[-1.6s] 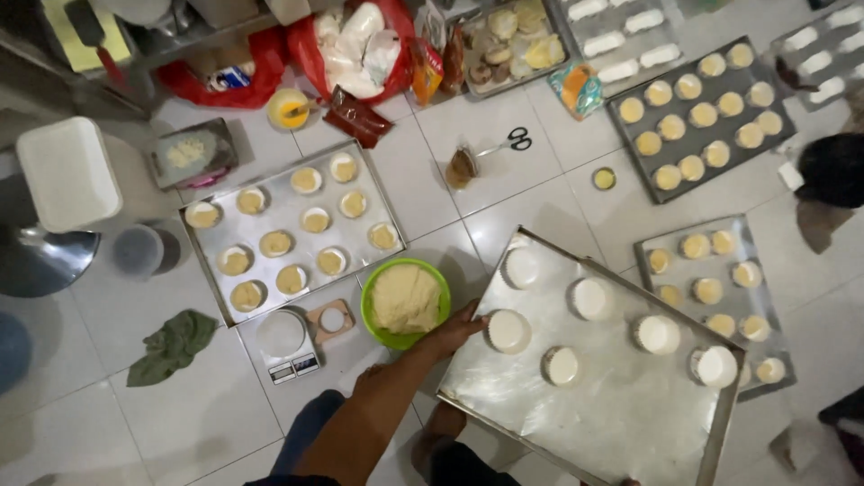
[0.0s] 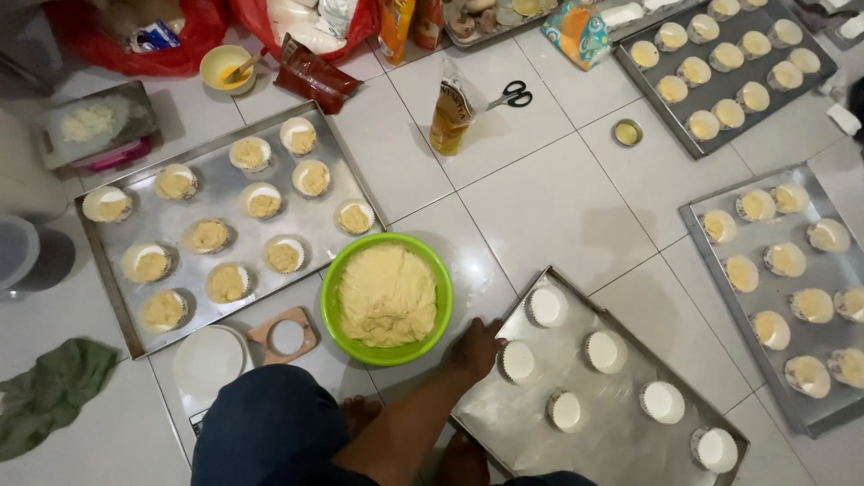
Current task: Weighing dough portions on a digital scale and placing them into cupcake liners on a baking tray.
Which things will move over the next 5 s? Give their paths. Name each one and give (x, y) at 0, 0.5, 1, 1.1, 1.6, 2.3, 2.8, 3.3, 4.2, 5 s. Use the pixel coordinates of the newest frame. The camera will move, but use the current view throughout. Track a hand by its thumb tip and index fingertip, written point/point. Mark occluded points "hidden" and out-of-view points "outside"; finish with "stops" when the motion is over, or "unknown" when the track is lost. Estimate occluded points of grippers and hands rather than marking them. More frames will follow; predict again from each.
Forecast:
metal baking tray with empty white liners: (594, 398) (572, 386) stops
metal baking tray with twelve dough-filled liners: (229, 227) (229, 227) (229, 227) (229, 227) (229, 227) (229, 227) (229, 190) (243, 192) (234, 178) (250, 166)
left hand: (504, 341)/(498, 322) (507, 341)/(495, 311) (563, 353)/(559, 337) (540, 325)/(543, 305) (133, 200)/(116, 200) (116, 228)/(105, 242) (106, 237)/(104, 245) (107, 237)/(104, 244) (104, 243)/(103, 236) (62, 206)/(50, 196)

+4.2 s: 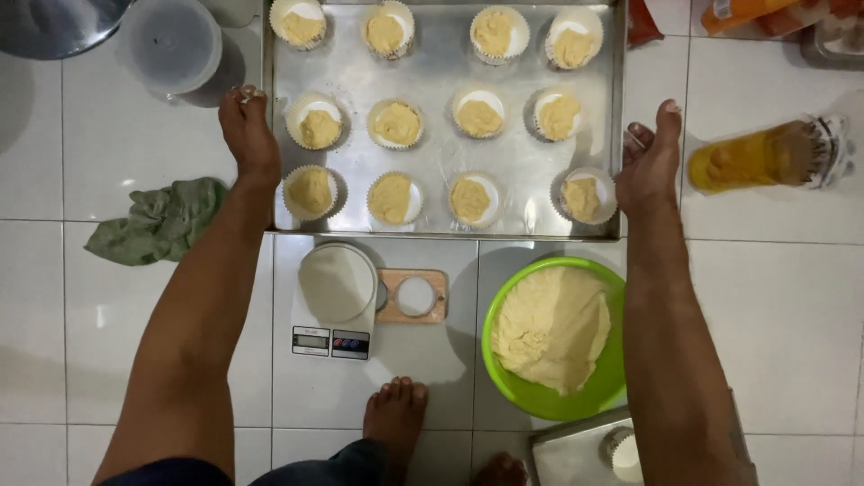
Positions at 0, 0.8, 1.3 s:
metal baking tray with twelve dough-filled liners: (443, 111) (506, 137) (677, 237)
left hand: (256, 102)/(256, 92) (266, 71)/(255, 47) (503, 125)/(483, 73)
right hand: (678, 110)/(649, 112) (843, 167)/(799, 165) outside

